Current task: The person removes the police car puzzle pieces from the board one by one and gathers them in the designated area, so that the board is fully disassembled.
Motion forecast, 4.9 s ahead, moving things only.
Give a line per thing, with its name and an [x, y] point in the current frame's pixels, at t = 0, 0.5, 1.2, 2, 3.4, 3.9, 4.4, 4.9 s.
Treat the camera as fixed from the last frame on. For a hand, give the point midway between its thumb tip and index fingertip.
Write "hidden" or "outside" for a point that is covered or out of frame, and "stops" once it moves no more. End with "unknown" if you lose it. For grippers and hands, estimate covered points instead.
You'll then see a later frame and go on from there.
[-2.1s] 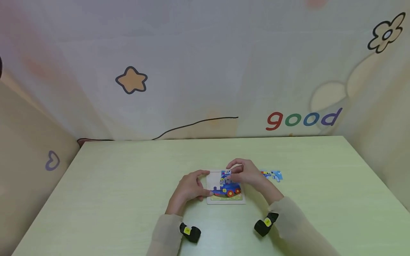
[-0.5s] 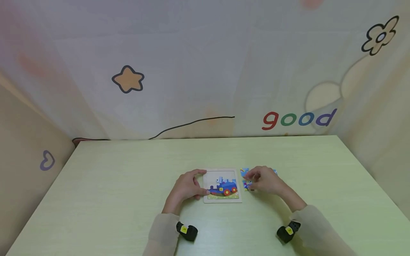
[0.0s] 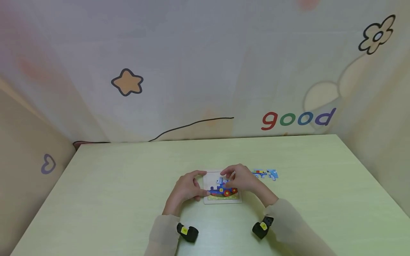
blue puzzle piece with windshield and door: [222, 185] [221, 184] [222, 182] [223, 183] [222, 183] [227, 179] [253, 178] [263, 184]
right hand: [224, 177] [222, 180] [222, 179] [222, 180] [222, 175] [227, 172] [251, 172] [261, 178]

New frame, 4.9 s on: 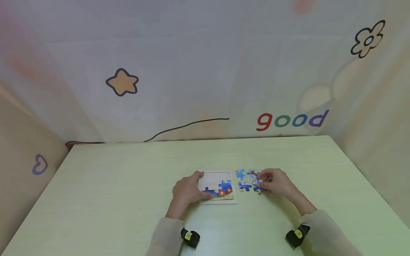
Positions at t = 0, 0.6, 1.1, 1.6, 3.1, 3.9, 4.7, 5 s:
blue puzzle piece with car rear: [226, 185] [226, 185] [226, 185] [226, 185] [228, 179] [268, 181] [269, 187] [269, 188]
right hand: [255, 178] [254, 179] [247, 176] [229, 180] [231, 173] [265, 177] [267, 183] [266, 179]

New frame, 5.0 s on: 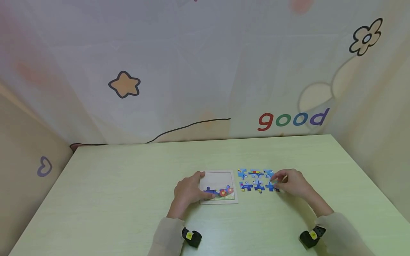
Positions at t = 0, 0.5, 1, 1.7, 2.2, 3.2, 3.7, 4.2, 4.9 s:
corner puzzle piece with front bumper: [209, 192] [209, 192] [209, 192] [209, 194] [210, 193] [243, 189] [250, 203] stops
right hand: [269, 179] [236, 179] [211, 187] [210, 189] [210, 188] [242, 183] [249, 193] [245, 190] [221, 191]

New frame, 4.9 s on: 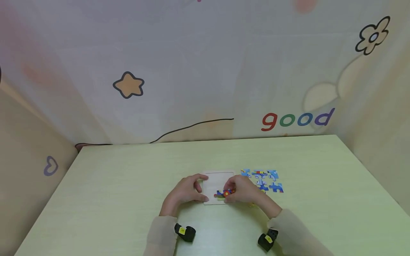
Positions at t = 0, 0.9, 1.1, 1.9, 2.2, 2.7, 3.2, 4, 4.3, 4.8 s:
puzzle piece with front wheel: [222, 195] [222, 195] [221, 195] [262, 193] [267, 202] stops
right hand: [225, 191] [225, 191] [225, 191] [262, 187] [267, 192] [266, 196] [262, 191] [230, 188] stops

